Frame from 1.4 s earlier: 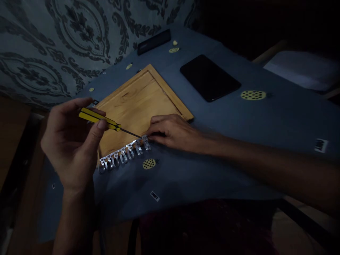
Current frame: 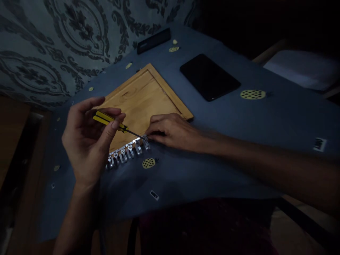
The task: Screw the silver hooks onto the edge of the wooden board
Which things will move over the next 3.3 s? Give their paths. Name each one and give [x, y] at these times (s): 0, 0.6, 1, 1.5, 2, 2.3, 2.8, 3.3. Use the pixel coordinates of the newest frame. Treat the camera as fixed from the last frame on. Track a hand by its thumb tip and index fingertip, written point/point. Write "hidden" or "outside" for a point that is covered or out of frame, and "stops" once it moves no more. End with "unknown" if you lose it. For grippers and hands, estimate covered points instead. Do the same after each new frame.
yellow and black screwdriver: [118, 125] [119, 124] [111, 125] [117, 126] [117, 126] [119, 126] stops
left hand: [123, 119]/[108, 101] [118, 117]/[109, 99] [107, 121]/[93, 98] [113, 121]/[104, 102] [114, 122]/[106, 103] [115, 123]/[106, 103] [114, 117]/[112, 103] [112, 116]/[113, 102]

